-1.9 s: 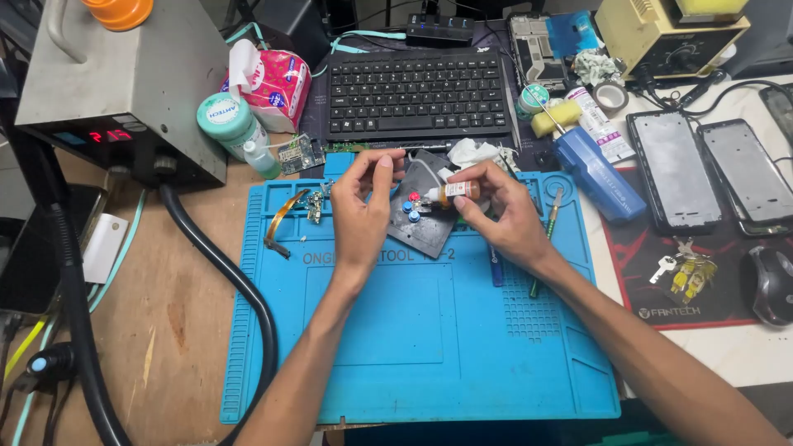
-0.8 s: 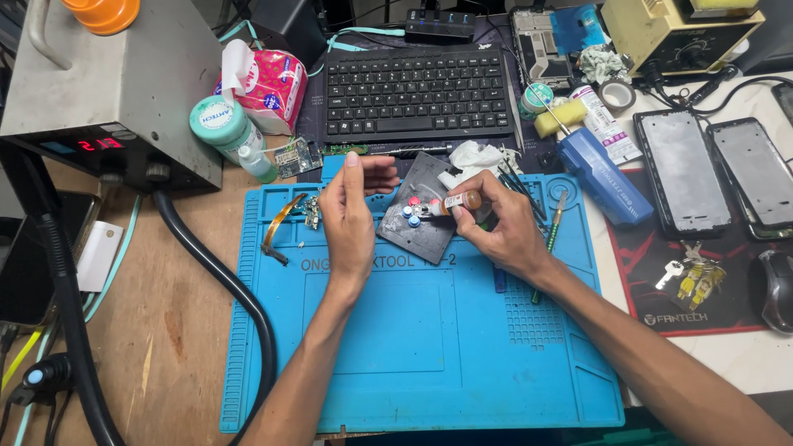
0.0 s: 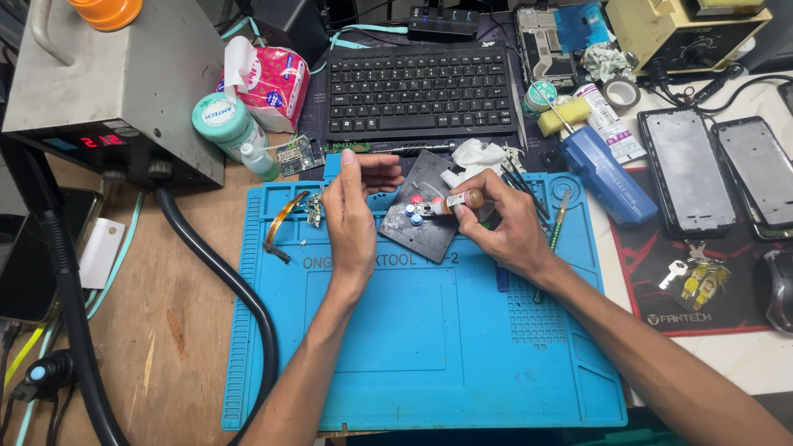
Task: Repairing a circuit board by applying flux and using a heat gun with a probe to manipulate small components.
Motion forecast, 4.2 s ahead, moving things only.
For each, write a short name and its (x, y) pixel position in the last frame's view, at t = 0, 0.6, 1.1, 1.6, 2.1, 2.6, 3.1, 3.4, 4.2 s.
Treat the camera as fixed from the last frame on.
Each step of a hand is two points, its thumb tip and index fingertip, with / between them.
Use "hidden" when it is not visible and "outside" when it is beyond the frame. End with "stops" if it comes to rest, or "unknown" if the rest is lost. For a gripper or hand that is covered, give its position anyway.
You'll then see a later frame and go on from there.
small amber flux bottle with white nozzle: (458, 201) (460, 200) (463, 199) (463, 201) (467, 200) (469, 199) (468, 193) (493, 158) (480, 161)
left hand: (343, 156)/(398, 161) (344, 156)/(399, 161) (333, 155)/(393, 158) (336, 157)/(394, 160) (336, 157)/(394, 160) (332, 156)/(393, 158) (315, 159)/(378, 159) (458, 216)/(462, 231) (451, 260)/(408, 178)
right hand: (460, 207)/(457, 195) (461, 208)/(457, 194) (462, 207)/(459, 195) (460, 206)/(458, 195) (465, 205)/(463, 194) (465, 206)/(464, 196) (466, 200)/(464, 183) (486, 171)/(504, 141) (477, 170)/(485, 147)

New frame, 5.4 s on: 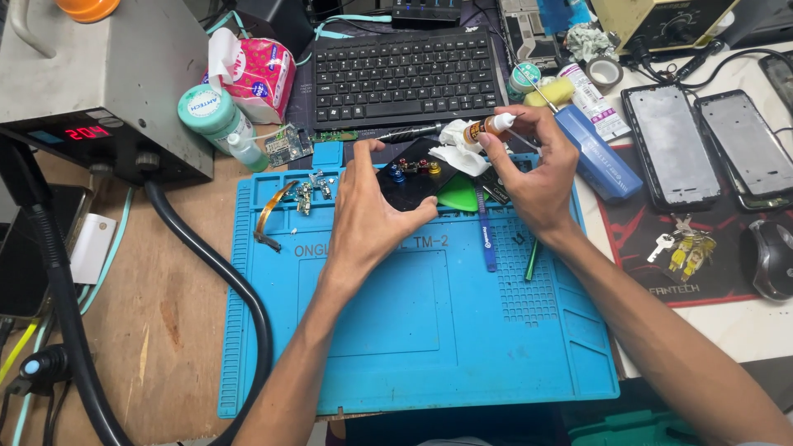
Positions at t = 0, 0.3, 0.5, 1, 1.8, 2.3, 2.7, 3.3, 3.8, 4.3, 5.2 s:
small amber flux bottle with white nozzle: (487, 128) (481, 131) (461, 153) (531, 98) (494, 122) (422, 139) (416, 138) stops
black holder plate with colored pins and small circuit board: (415, 173) (416, 177) (416, 180) (417, 183) (409, 189) (410, 207) (413, 208) (423, 207) stops
thin dark metal probe: hidden hidden hidden hidden hidden hidden hidden hidden hidden (557, 112) (523, 162)
crumpled white tissue: (461, 151) (461, 151) (456, 138) (507, 133) (495, 142) (514, 109) stops
left hand: (433, 202)/(382, 139) (436, 210)/(388, 141) (431, 219)/(393, 152) (418, 232)/(396, 168) (400, 247)/(395, 170) (390, 254)/(403, 171) (390, 253)/(406, 170) (429, 246)/(441, 163) (479, 251)/(477, 196) (523, 275)/(523, 210) (437, 238)/(438, 164)
right hand: (483, 134)/(498, 111) (476, 140)/(489, 117) (453, 163)/(460, 142) (526, 105)/(544, 91) (490, 128)/(504, 108) (417, 150)/(419, 125) (457, 129)/(457, 105) (514, 186)/(512, 171) (515, 168)/(513, 154) (547, 129)/(544, 112) (504, 167)/(515, 157)

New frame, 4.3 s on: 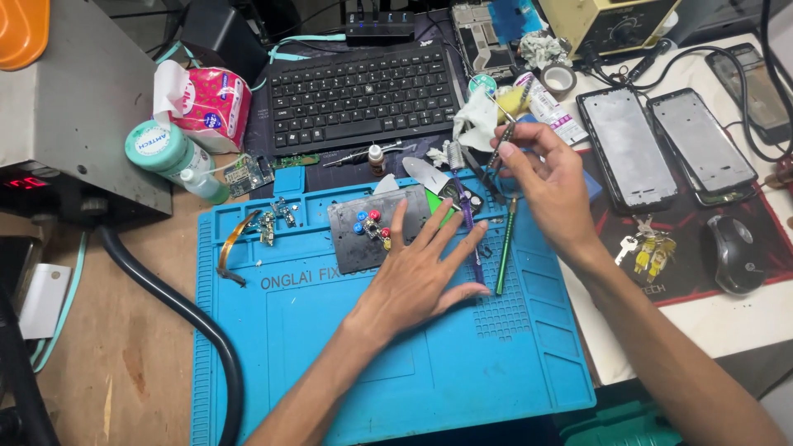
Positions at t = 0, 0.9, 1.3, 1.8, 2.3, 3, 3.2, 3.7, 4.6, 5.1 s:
thin dark metal probe: (509, 128) (480, 180) (477, 182) (488, 172) (488, 164) (483, 173) (472, 187) (436, 230) (424, 240) (423, 240)
left hand: (490, 292)/(486, 226) (404, 259)/(398, 185) (418, 240)/(380, 179) (422, 237)/(377, 172) (383, 195)/(371, 172) (345, 184)/(345, 168) (344, 192)/(348, 179) (342, 196)/(346, 183) (347, 202)/(354, 190) (347, 205)/(354, 192)
right hand: (501, 145)/(498, 127) (462, 185)/(472, 174) (460, 187)/(468, 177) (467, 177)/(478, 167) (494, 159)/(493, 154) (485, 167)/(483, 164) (463, 187)/(471, 177) (414, 237)/(426, 229) (409, 243)/(416, 238) (407, 244)/(415, 238)

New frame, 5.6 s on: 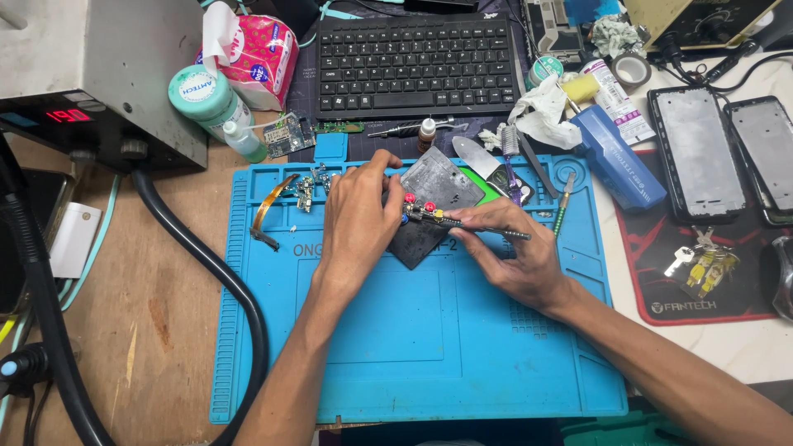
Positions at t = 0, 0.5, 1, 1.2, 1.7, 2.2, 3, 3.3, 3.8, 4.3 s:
thin dark metal probe: (475, 225) (498, 212) (516, 218) (520, 220) (495, 235) (484, 248) stops
left hand: (395, 181)/(403, 169) (400, 185)/(403, 167) (406, 176)/(416, 175) (406, 173)/(420, 180) (375, 191)/(396, 191) (385, 212)/(394, 192) (386, 220)/(395, 191) stops
right hand: (455, 229)/(467, 223) (473, 221)/(485, 208) (486, 218)/(482, 205) (488, 221)/(482, 207) (473, 237)/(461, 227) (459, 249)/(468, 244) (456, 250)/(462, 244) stops

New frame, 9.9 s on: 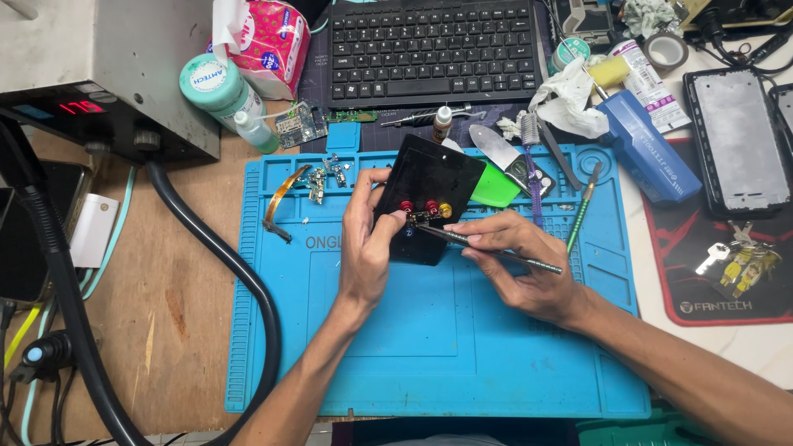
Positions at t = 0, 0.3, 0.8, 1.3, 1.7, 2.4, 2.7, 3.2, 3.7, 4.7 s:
thin dark metal probe: (488, 248) (503, 246) (500, 245) (500, 245) (500, 245) (500, 246) (499, 246) (500, 246) (500, 246) (536, 221)
left hand: (401, 220)/(405, 183) (401, 220)/(408, 182) (401, 221)/(408, 183) (401, 220)/(408, 182) (401, 220)/(407, 183) (401, 221)/(407, 182) (402, 221)/(408, 182) (401, 220)/(405, 181) (402, 221)/(408, 183) (421, 198)/(405, 159)
right hand: (465, 249)/(469, 244) (475, 244)/(482, 239) (473, 243)/(482, 241) (474, 243)/(483, 241) (473, 243)/(481, 241) (473, 245)/(482, 241) (473, 245)/(481, 240) (473, 244)/(481, 240) (472, 245)/(480, 241) (502, 218)/(513, 210)

